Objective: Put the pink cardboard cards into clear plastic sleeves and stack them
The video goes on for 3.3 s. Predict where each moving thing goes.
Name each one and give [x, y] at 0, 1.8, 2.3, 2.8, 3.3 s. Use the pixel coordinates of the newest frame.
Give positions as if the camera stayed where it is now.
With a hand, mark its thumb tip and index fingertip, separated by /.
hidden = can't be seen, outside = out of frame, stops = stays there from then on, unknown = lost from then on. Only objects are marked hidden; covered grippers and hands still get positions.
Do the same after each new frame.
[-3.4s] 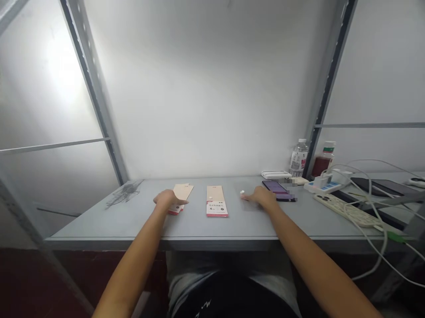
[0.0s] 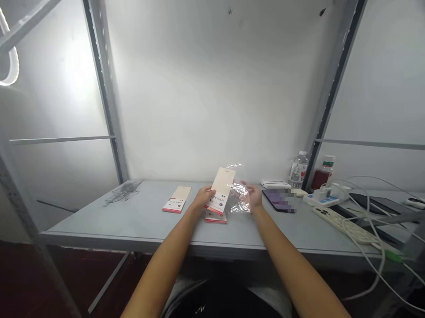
clear plastic sleeve: [238, 190] [228, 187] [228, 189] [224, 191] [220, 192]
left hand: [218, 191]/[219, 189] [219, 187]/[220, 186] [216, 183]/[220, 190] [222, 191]/[223, 193] [219, 191]/[216, 195]
right hand: [245, 185]/[237, 182] [228, 187]/[224, 194] [225, 192]/[221, 195] [223, 197]/[220, 196] [221, 199]/[220, 203]

